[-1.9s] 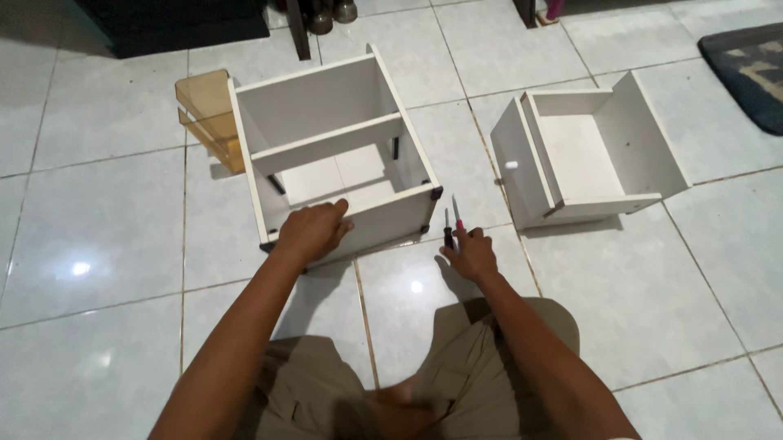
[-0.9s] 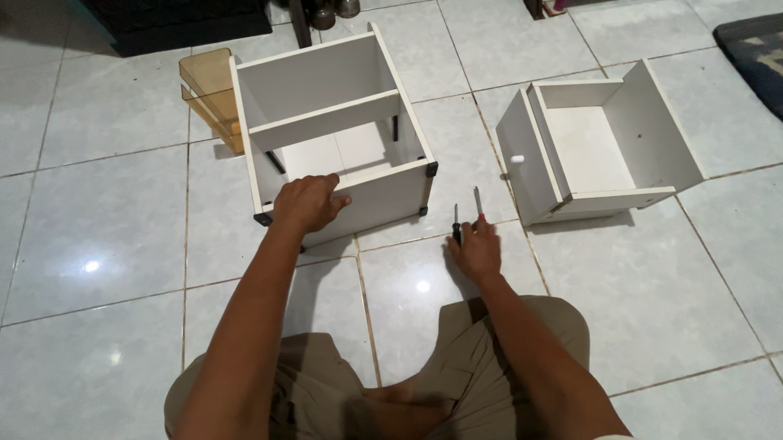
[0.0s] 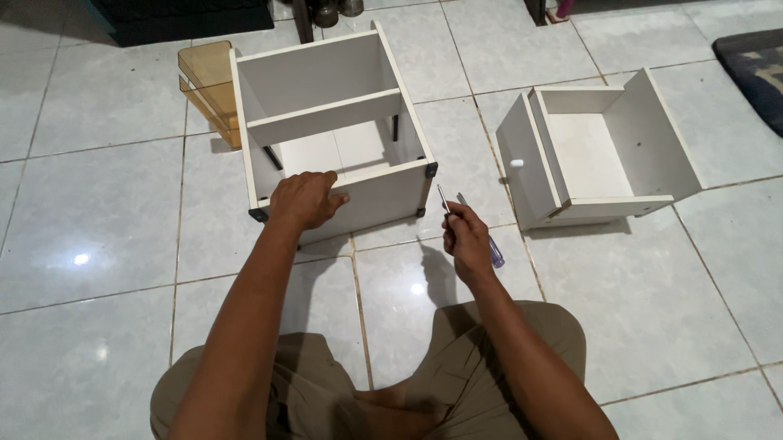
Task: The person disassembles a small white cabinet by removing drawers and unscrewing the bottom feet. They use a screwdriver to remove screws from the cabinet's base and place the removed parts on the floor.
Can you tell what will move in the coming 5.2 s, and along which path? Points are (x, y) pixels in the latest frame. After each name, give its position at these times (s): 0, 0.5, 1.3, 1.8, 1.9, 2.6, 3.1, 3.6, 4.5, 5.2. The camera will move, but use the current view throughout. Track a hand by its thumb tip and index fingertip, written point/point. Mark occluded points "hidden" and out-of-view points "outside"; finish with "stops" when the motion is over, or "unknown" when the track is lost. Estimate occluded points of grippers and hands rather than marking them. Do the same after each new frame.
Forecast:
small black-handled screwdriver: (449, 215) (442, 206) (442, 204) (442, 204) (443, 203) (446, 201) (443, 201) stops
right hand: (453, 219)/(446, 207) (444, 204)/(437, 195) (443, 204)/(436, 193) (447, 202)/(439, 193) (447, 197)/(436, 194) (447, 194)/(437, 197) (446, 190)/(436, 204) (447, 194)/(432, 209) (446, 201)/(438, 200) (453, 199)/(440, 195)

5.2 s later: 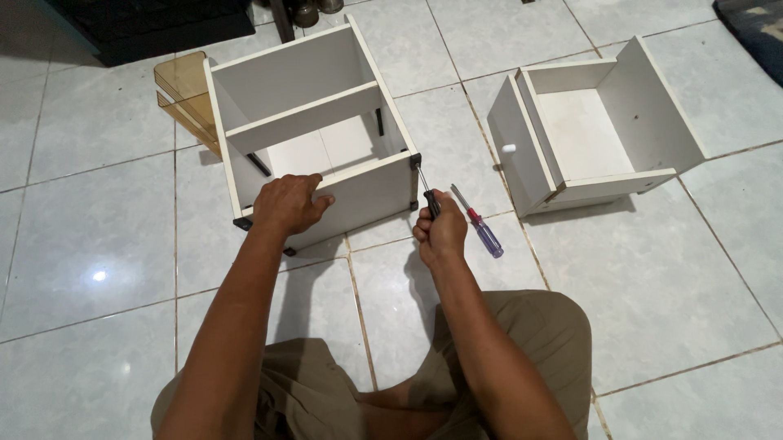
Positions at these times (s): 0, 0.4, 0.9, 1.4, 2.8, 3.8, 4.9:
left hand: (331, 199)/(317, 189) (330, 199)/(317, 187) (330, 198)/(316, 186) (330, 199)/(316, 189) (330, 198)/(315, 189) (331, 199)/(316, 188) (417, 161)/(423, 165)
right hand: (442, 193)/(429, 190) (441, 194)/(436, 190) (437, 198)/(443, 188) (431, 192)/(446, 181) (432, 196)/(444, 187) (445, 190)/(437, 187) (428, 199)/(436, 186)

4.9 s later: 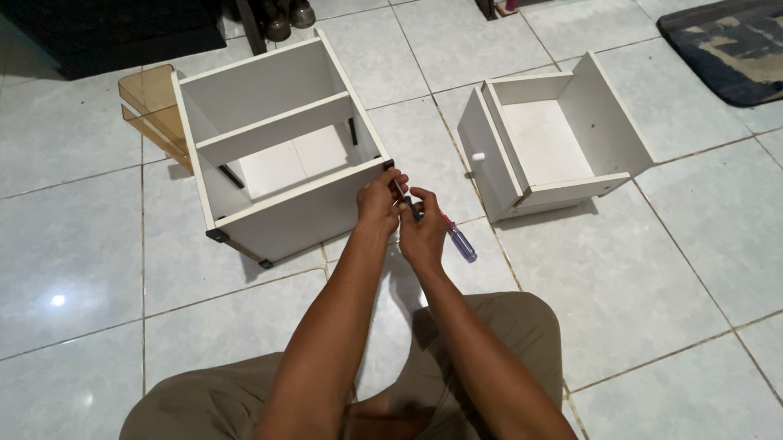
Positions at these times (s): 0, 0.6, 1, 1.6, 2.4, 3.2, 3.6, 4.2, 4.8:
small black-handled screwdriver: (409, 203) (433, 197) (512, 251) (454, 197) (455, 219) (550, 269) (579, 267) (552, 261) (591, 270)
black plastic cabinet foot: (389, 165) (389, 165) (389, 165) (389, 165) (460, 218) (554, 266) (584, 266) (558, 257) (591, 261)
left hand: (392, 170)/(398, 174) (425, 210)/(422, 216) (371, 175)/(388, 145) (361, 175)/(370, 128) (353, 189)/(356, 165) (353, 190)/(351, 169) stops
right hand: (404, 207)/(411, 195) (428, 199)/(429, 206) (513, 259)/(520, 250) (431, 203)/(451, 202) (455, 230)/(457, 218) (550, 278)/(556, 271) (576, 273)/(588, 276) (551, 268)/(559, 263) (585, 275)/(595, 276)

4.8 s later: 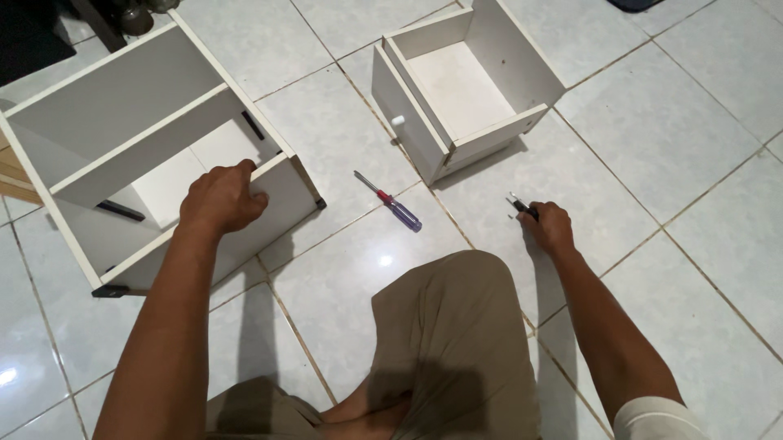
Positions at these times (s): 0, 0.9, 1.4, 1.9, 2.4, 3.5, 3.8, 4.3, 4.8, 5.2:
small black-handled screwdriver: (526, 210) (532, 232) (505, 218) (388, 223) (335, 225) stops
left hand: (261, 200)/(250, 182) (254, 203)/(231, 183) (230, 210)/(214, 194) (229, 215)/(205, 209) (227, 218)/(206, 212) stops
right hand: (522, 217)/(531, 215) (529, 238)/(534, 232) (508, 222)/(507, 216) (390, 227)/(387, 224) (331, 230)/(335, 229) (338, 222)/(339, 235) (332, 227)/(341, 230) (333, 231)/(344, 232) (338, 231)/(348, 232) (336, 233)/(351, 234)

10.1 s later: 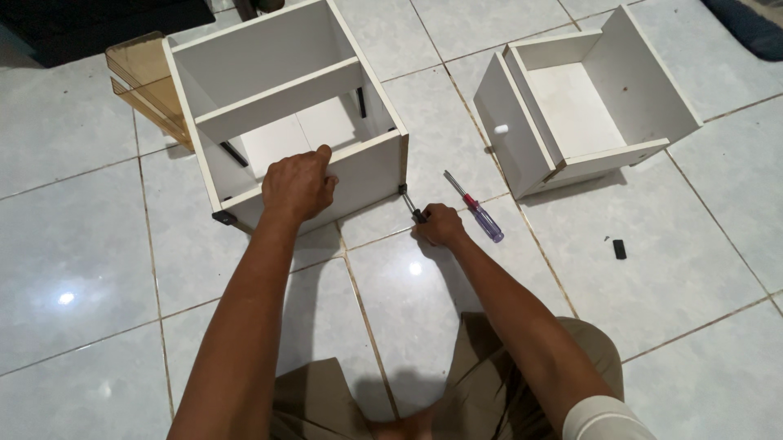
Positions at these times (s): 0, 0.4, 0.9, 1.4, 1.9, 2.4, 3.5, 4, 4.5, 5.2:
white cabinet frame: (286, 120) (285, 119) (286, 120) (288, 119) (287, 119) (288, 120) (288, 119) (292, 115) (285, 122) (297, 133)
small black-handled screwdriver: (417, 215) (416, 212) (425, 202) (418, 193) (417, 191) (427, 190) (424, 195) (585, 234) (602, 237) (444, 256)
black plastic cabinet foot: (403, 188) (403, 188) (403, 188) (403, 188) (402, 190) (402, 189) (410, 197) hidden hidden (599, 265)
left hand: (331, 182)/(320, 172) (332, 181)/(320, 171) (332, 182)/(321, 171) (332, 181)/(320, 172) (331, 182)/(320, 172) (331, 182)/(320, 173) (333, 181)/(322, 171) (336, 179)/(322, 167) (281, 189)/(264, 162) (262, 218)/(262, 198)
right hand: (414, 230)/(425, 223) (415, 207)/(417, 218) (409, 202)/(417, 212) (406, 192)/(404, 203) (404, 192)/(403, 201) (415, 190)/(418, 194) (406, 197)/(414, 198) (581, 246)/(589, 242) (595, 251)/(610, 240) (442, 266)/(434, 251)

